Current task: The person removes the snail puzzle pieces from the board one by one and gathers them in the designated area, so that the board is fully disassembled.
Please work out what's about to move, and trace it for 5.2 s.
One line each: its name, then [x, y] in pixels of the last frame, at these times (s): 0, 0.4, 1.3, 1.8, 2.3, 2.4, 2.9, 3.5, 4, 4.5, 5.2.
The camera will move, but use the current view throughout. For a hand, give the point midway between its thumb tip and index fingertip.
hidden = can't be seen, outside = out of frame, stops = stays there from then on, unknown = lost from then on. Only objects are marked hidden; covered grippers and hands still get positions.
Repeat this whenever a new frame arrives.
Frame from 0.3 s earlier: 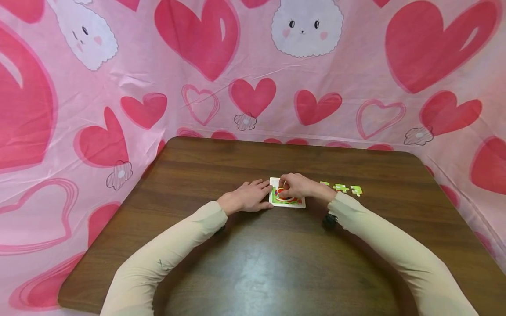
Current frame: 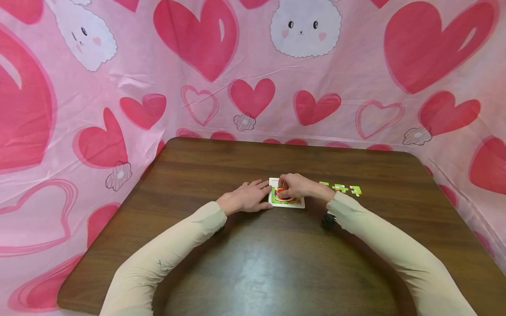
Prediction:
green and red edge puzzle piece: [277, 191] [277, 191] [277, 191] [277, 191] [287, 187] [290, 187] [308, 186] [323, 194] [325, 198] stops
right hand: [280, 193] [280, 192] [279, 191] [280, 195] [290, 191] [294, 191] [312, 189] [328, 195] [331, 199] [330, 199] [321, 195]

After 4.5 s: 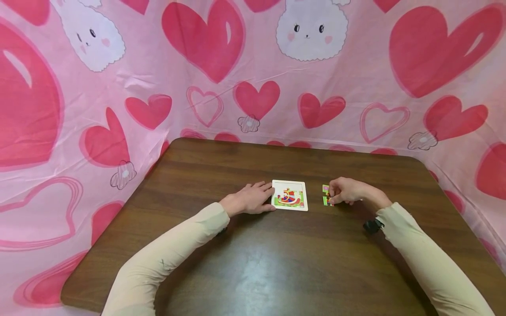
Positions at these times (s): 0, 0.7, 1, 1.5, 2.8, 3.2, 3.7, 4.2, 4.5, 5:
multicolored center puzzle piece: [289, 194] [289, 194] [289, 194] [289, 194] [289, 194] [289, 194] [288, 191] [292, 190] [299, 191] [314, 195]
right hand: [334, 202] [325, 198] [314, 197] [300, 192] [292, 196] [292, 195] [291, 193] [295, 191] [304, 191] [318, 195]

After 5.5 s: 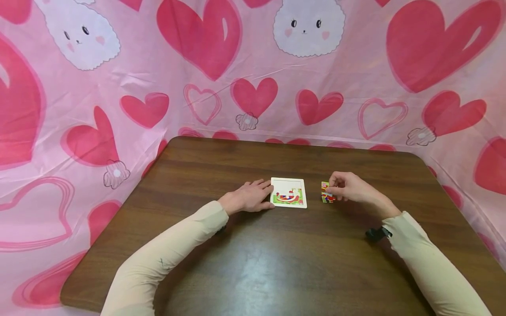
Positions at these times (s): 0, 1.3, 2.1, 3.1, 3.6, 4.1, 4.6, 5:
multicolored center puzzle piece: [327, 193] [345, 201] stops
right hand: [331, 192] [348, 199] [342, 198] [309, 194] [301, 195] stops

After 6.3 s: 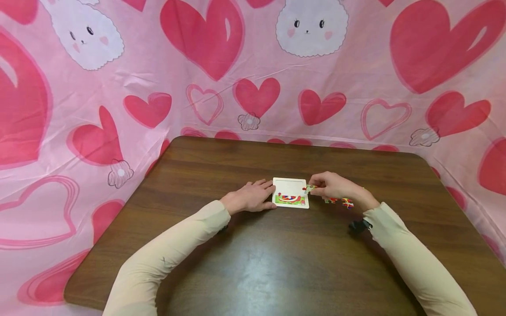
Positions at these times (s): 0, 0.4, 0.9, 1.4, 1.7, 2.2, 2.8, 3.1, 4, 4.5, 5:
white and green edge puzzle piece: [308, 189] [319, 187] [334, 188] [349, 191] [356, 196] [363, 202] [363, 203] [363, 203] hidden hidden [364, 203]
right hand: [312, 194] [323, 193] [338, 192] [353, 192] [361, 197] [368, 204] [368, 203] [368, 203] [333, 201] [312, 198] [295, 196]

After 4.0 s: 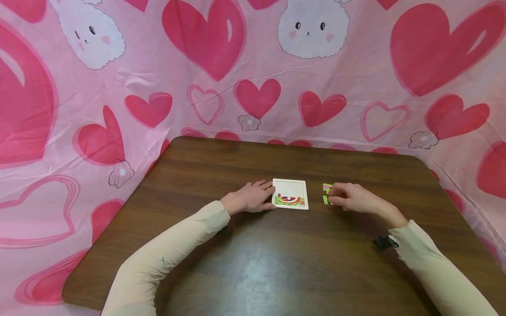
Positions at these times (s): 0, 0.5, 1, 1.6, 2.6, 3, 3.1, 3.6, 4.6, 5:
green corner puzzle piece: [280, 200] [280, 200] [280, 200] [280, 200] [280, 199] [279, 199] [279, 199] [279, 199] [304, 196] [320, 204]
right hand: [332, 202] [311, 200] [294, 197] [286, 199] [284, 201] [284, 201] [284, 200] [284, 199] [310, 196] [326, 203]

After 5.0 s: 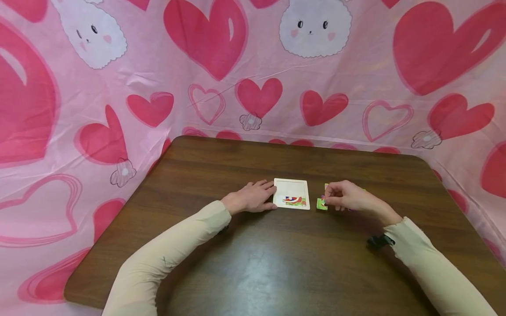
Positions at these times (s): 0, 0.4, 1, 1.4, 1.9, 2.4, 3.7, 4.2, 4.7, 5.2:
green corner puzzle piece: [322, 204] [332, 211] [333, 214] stops
red-striped edge puzzle piece: [290, 201] [290, 201] [290, 201] [290, 201] [290, 201] [290, 201] [290, 200] [289, 200] [290, 199] [304, 199]
right hand: [327, 203] [337, 211] [337, 214] [337, 213] [325, 206] [306, 196] [295, 204] [295, 202] [296, 200] [312, 200]

